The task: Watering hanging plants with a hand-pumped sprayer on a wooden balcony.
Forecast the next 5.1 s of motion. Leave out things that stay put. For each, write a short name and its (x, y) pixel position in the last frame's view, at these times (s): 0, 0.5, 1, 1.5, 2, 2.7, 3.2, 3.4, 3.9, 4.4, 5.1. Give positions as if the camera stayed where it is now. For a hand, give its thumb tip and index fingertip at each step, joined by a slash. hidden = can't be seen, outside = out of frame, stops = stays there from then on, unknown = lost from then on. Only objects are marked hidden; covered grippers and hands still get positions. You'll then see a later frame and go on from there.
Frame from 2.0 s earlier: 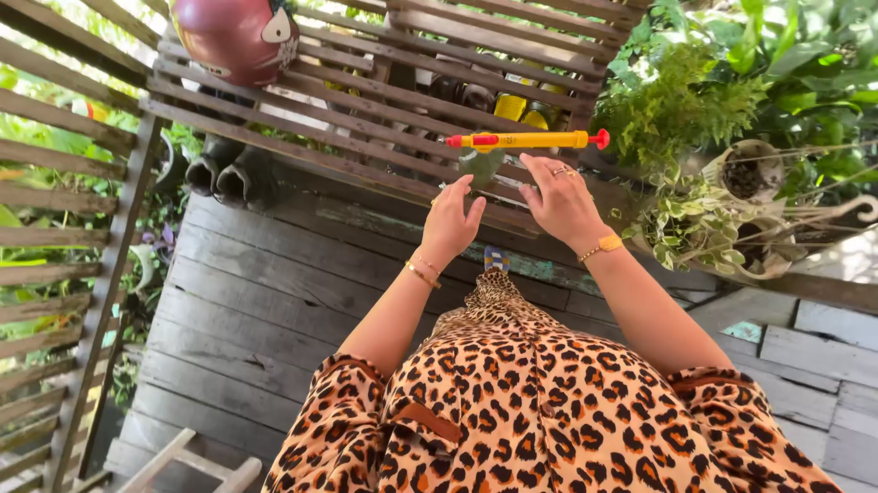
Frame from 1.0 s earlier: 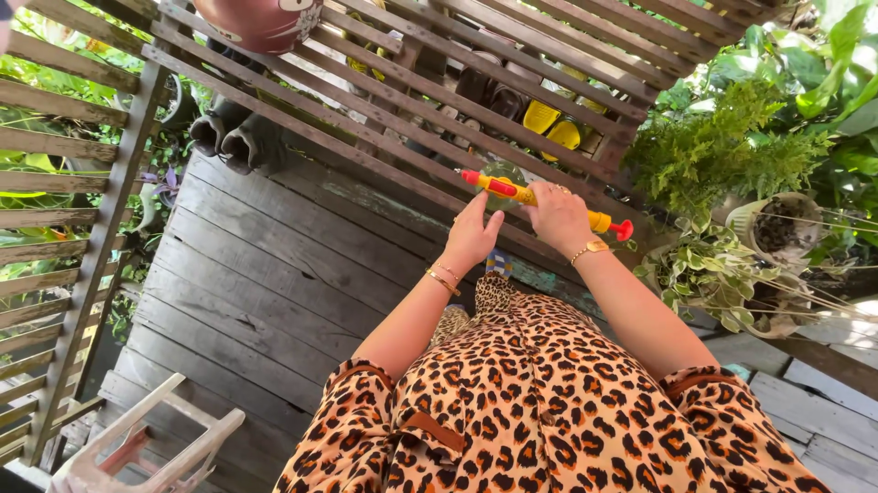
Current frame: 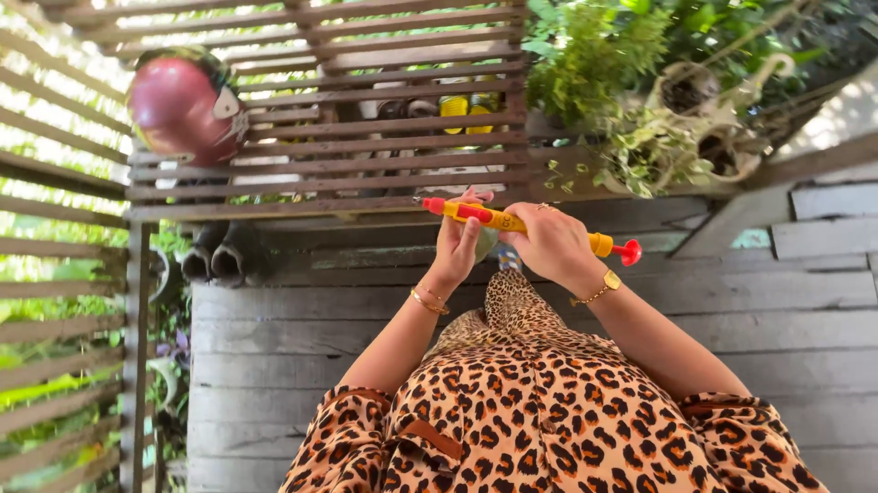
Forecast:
yellow and red pump sprayer with bottle: (508, 223) (672, 275) (841, 329) outside outside outside outside outside outside outside outside
left hand: (478, 218)/(480, 201) (626, 246)/(629, 234) (777, 278)/(777, 266) (832, 313)/(833, 304) (836, 273)/(838, 271) (850, 266)/(848, 263) (853, 270)/(852, 265) (871, 286)/(871, 280) outside outside (840, 295)/(843, 290)
right hand: (503, 235)/(509, 218) (713, 296)/(708, 289) outside outside outside outside outside outside outside outside outside

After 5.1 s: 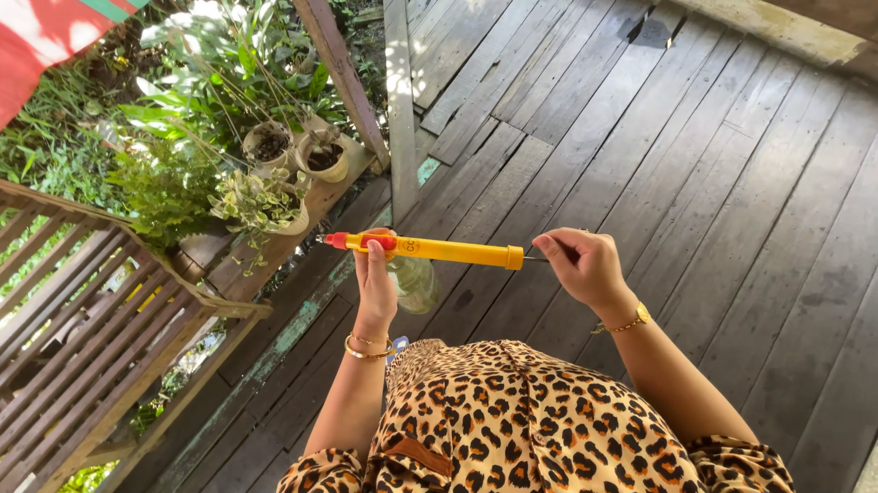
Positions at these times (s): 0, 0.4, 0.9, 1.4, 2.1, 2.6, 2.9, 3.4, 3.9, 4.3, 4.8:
yellow and red pump sprayer with bottle: (423, 251) (424, 252) (418, 260) (400, 262) (363, 275) (339, 269) (348, 267) (377, 272) (370, 272) (360, 267) (351, 261)
left hand: (370, 243)/(384, 232) (386, 249)/(387, 239) (385, 249)/(381, 240) (372, 241)/(369, 231) (332, 254)/(335, 251) (312, 249)/(313, 244) (323, 248)/(324, 244) (352, 254)/(354, 250) (343, 253)/(344, 250) (331, 250)/(333, 247) (323, 244)/(324, 240)
right hand: (541, 239)/(540, 241) (512, 238)/(513, 240) (473, 262)/(477, 266) (406, 263)/(412, 272) (358, 273)/(368, 281) (333, 268)/(342, 274) (343, 266)/(353, 271) (371, 271)/(381, 277) (361, 270)/(371, 274) (349, 266)/(361, 270) (341, 261)/(352, 265)

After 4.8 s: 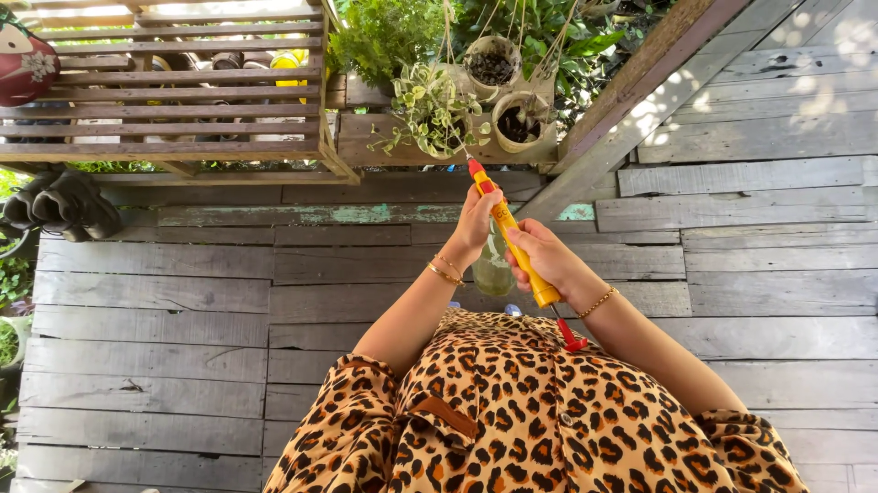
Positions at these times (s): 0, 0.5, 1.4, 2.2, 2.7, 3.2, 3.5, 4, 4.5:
yellow and red pump sprayer with bottle: (508, 230) (515, 223) (528, 229) (542, 221) (534, 227) (538, 242) (537, 240) (558, 246) (546, 238)
left hand: (497, 192)/(498, 187) (502, 180)/(507, 172) (511, 194)/(508, 185) (518, 179)/(518, 175) (508, 186)/(508, 182) (510, 201)/(510, 197) (511, 200)/(510, 196) (532, 203)/(532, 197) (520, 197)/(520, 191)
right hand: (510, 229)/(510, 239) (521, 225)/(517, 234) (593, 288)/(577, 265) (641, 292)/(631, 289) (679, 332)/(666, 324) (654, 325)/(647, 312) (684, 350)/(678, 338) (660, 331)/(654, 318) (650, 320)/(659, 296)

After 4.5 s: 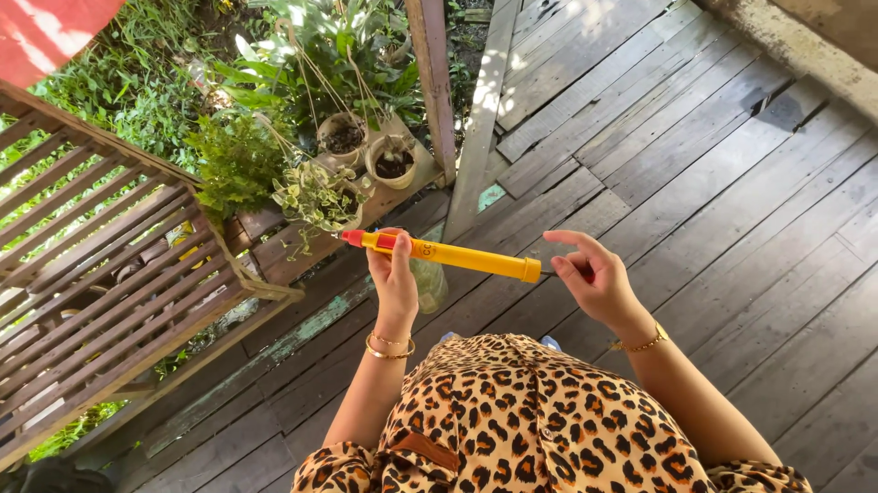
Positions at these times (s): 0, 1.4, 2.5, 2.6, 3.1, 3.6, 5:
yellow and red pump sprayer with bottle: (439, 255) (419, 260) (436, 246) (438, 248) (437, 252) (438, 255) (436, 246)
left hand: (399, 238)/(398, 233) (376, 250)/(375, 246) (392, 234)/(392, 230) (394, 234)/(394, 230) (394, 238)/(394, 234) (395, 243)/(394, 238) (391, 233)/(392, 228)
right hand: (555, 262)/(547, 239) (530, 242)/(514, 239) (620, 234)/(608, 224) (621, 236)/(607, 226) (577, 242)/(561, 238) (541, 240)/(523, 234) (585, 237)/(569, 233)

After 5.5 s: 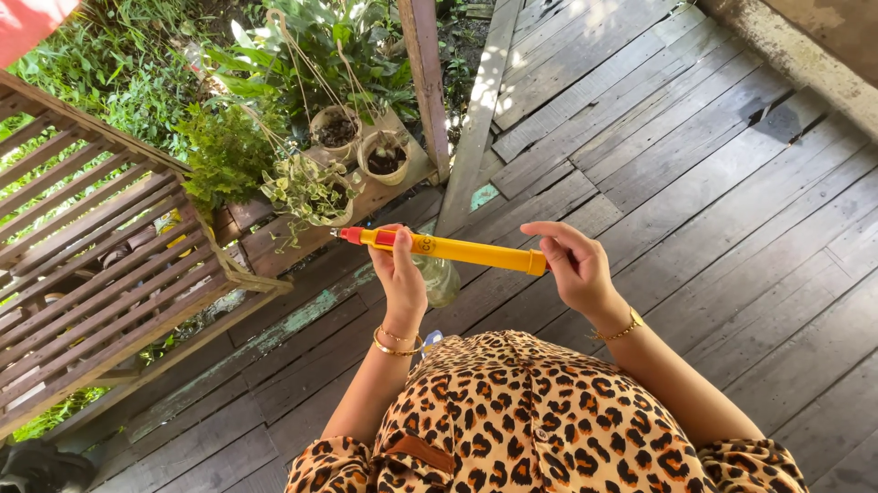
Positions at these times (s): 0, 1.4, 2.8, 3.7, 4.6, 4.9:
yellow and red pump sprayer with bottle: (440, 249) (462, 263) (442, 278) (450, 290) (430, 282) (427, 284)
left hand: (398, 234)/(397, 229) (434, 233)/(430, 228) (420, 249)/(420, 245) (423, 263)/(425, 259) (402, 257)/(405, 254) (400, 259)/(403, 256)
right hand: (544, 239)/(527, 229) (482, 277)/(468, 272) (441, 289)/(440, 287) (445, 299)/(446, 298) (423, 291)/(419, 286) (420, 293)/(413, 286)

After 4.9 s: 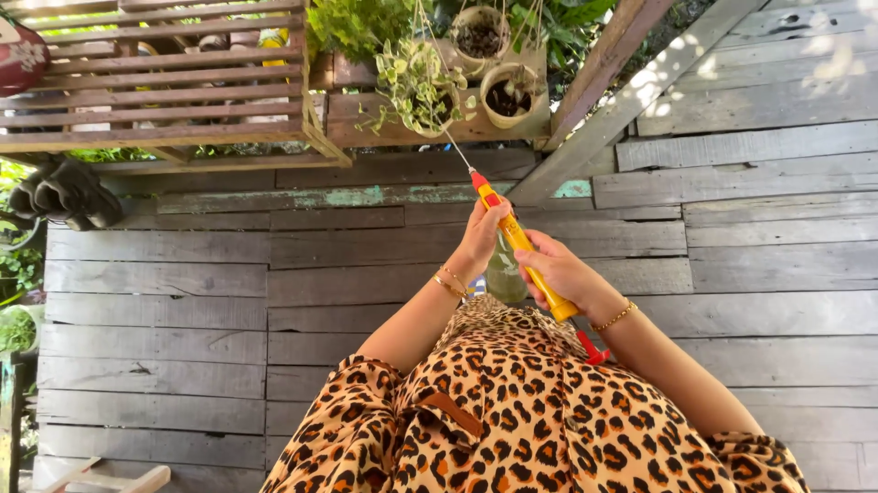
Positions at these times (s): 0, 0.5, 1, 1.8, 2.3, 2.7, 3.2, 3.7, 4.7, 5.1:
yellow and red pump sprayer with bottle: (520, 245) (519, 238) (512, 228) (513, 220) (512, 217) (509, 211) (511, 213) (519, 218) (503, 220) (517, 242)
left hand: (505, 206)/(507, 204) (503, 201)/(505, 197) (494, 193)/(496, 189) (497, 183)/(498, 180) (497, 182)/(498, 179) (494, 173)/(497, 171) (494, 169)/(498, 170) (502, 176)/(502, 173) (463, 188)/(462, 186) (479, 209)/(476, 206)
right hand: (519, 252)/(509, 240) (517, 247)/(506, 238) (508, 238)/(498, 228) (510, 229)/(499, 221) (510, 228)/(500, 221) (506, 221)/(496, 214) (508, 223)/(496, 212) (524, 235)/(509, 214) (671, 269)/(657, 262) (632, 276)/(626, 278)

